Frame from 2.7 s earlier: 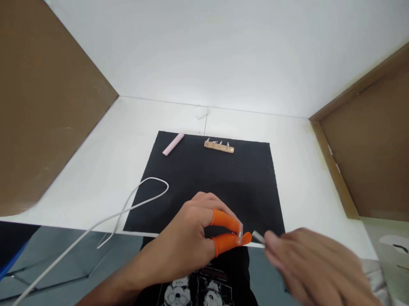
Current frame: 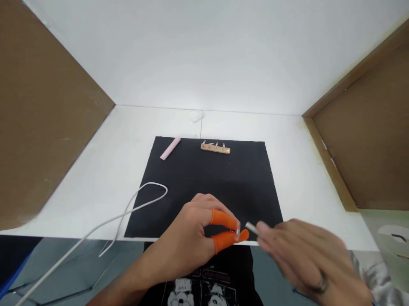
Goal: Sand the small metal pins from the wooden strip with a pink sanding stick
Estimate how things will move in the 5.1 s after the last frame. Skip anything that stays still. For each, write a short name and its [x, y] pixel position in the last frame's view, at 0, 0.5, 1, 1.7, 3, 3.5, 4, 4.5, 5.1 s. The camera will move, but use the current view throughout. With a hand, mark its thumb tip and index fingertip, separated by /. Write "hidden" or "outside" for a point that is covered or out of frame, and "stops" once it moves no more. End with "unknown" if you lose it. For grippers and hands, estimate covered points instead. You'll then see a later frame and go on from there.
small thin white file: [254, 229] [269, 217] [263, 219] [253, 228] [261, 226] [271, 217] [248, 201] [242, 192] [240, 191]
small metal pin: [238, 230] [238, 232] [235, 232] [236, 230] [236, 233] [237, 232] [224, 175] [232, 147] [230, 148]
left hand: [239, 236]/[240, 238] [239, 236]/[240, 238] [235, 237]/[237, 238] [238, 235]/[239, 236] [241, 240]/[239, 237] [241, 239]/[239, 237] [223, 175]/[223, 176] [231, 149]/[229, 144] [227, 149]/[227, 152]
right hand: [268, 235]/[259, 237] [272, 228]/[267, 226] [265, 232]/[259, 232] [264, 236]/[259, 237] [276, 238]/[264, 240] [276, 226]/[268, 227] [255, 202]/[251, 198] [248, 195]/[242, 191] [245, 194]/[240, 190]

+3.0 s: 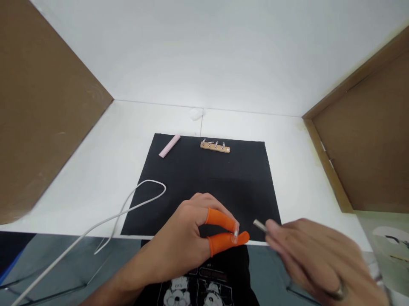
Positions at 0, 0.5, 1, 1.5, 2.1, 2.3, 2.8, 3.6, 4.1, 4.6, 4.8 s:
small thin white file: [262, 227] [272, 218] [248, 201] [241, 192] [239, 191] [240, 191] [240, 192] [245, 184] stops
small metal pin: [236, 233] [237, 233] [224, 174] [232, 147] [230, 147] [229, 148] [227, 148] [230, 142] stops
left hand: [241, 241]/[239, 237] [241, 240]/[239, 238] [223, 174]/[223, 175] [231, 148]/[230, 143] [227, 149]/[227, 152] [229, 148]/[228, 144] [229, 147]/[228, 140] [202, 151]/[198, 143] [206, 146]/[203, 138] unknown
right hand: [277, 240]/[266, 242] [276, 227]/[269, 228] [255, 202]/[251, 199] [247, 194]/[241, 191] [244, 194]/[239, 190] [244, 194]/[240, 190] [243, 194]/[241, 190] [247, 188]/[249, 184] [249, 189]/[249, 185] stops

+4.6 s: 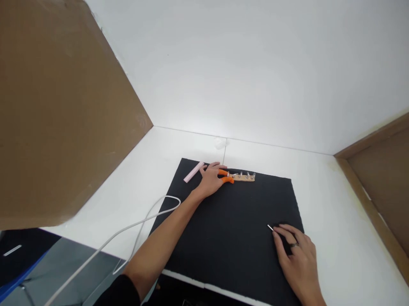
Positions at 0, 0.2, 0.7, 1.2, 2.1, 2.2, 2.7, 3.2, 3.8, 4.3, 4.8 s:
pink sanding stick: [194, 173] [194, 173] [194, 173] [194, 173] [194, 172] [195, 172] [198, 173] [271, 176] [304, 226] [293, 235] [298, 234]
small metal pin: [228, 173] [228, 174] hidden hidden [245, 202] [246, 205] [245, 206] [244, 210] [242, 215] [233, 221] [229, 211]
right hand: [276, 235]/[274, 228] [279, 234]/[278, 229] [238, 219]/[233, 217] [244, 192]/[241, 189] [197, 170]/[195, 163] [196, 170]/[195, 163] [197, 174]/[197, 168] [254, 187]/[257, 174] [288, 231]/[283, 221] [276, 240]/[273, 229] [281, 236]/[279, 227]

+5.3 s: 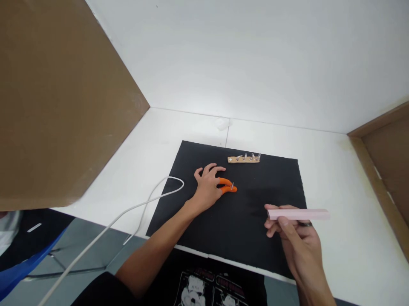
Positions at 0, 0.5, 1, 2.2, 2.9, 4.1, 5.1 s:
pink sanding stick: [298, 214] [297, 216] [299, 216] [304, 220] [310, 221] [345, 269] [356, 265]
small metal pin: [233, 185] [231, 184] hidden [233, 191] [244, 206] [254, 227] [260, 224]
left hand: [228, 186]/[227, 184] [222, 186]/[228, 185] [218, 190]/[220, 193] [231, 194]/[230, 195] [242, 205]/[242, 208] [255, 224]/[254, 232] [259, 220]/[260, 225]
right hand: [279, 213]/[276, 209] [278, 215]/[275, 210] [277, 215]/[274, 209] [279, 217]/[286, 205] [285, 217]/[288, 209] [290, 248]/[308, 242] [291, 245]/[310, 241]

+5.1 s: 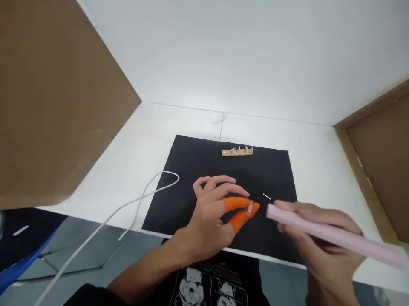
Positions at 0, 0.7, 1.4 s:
pink sanding stick: [334, 235] [352, 246] [349, 265]
small metal pin: [251, 208] [255, 219] [254, 216]
left hand: [250, 204]/[250, 209] [256, 222]/[251, 223] [255, 218]/[252, 222]
right hand: [279, 225]/[295, 218] [294, 237]/[314, 231] [289, 242]/[306, 238]

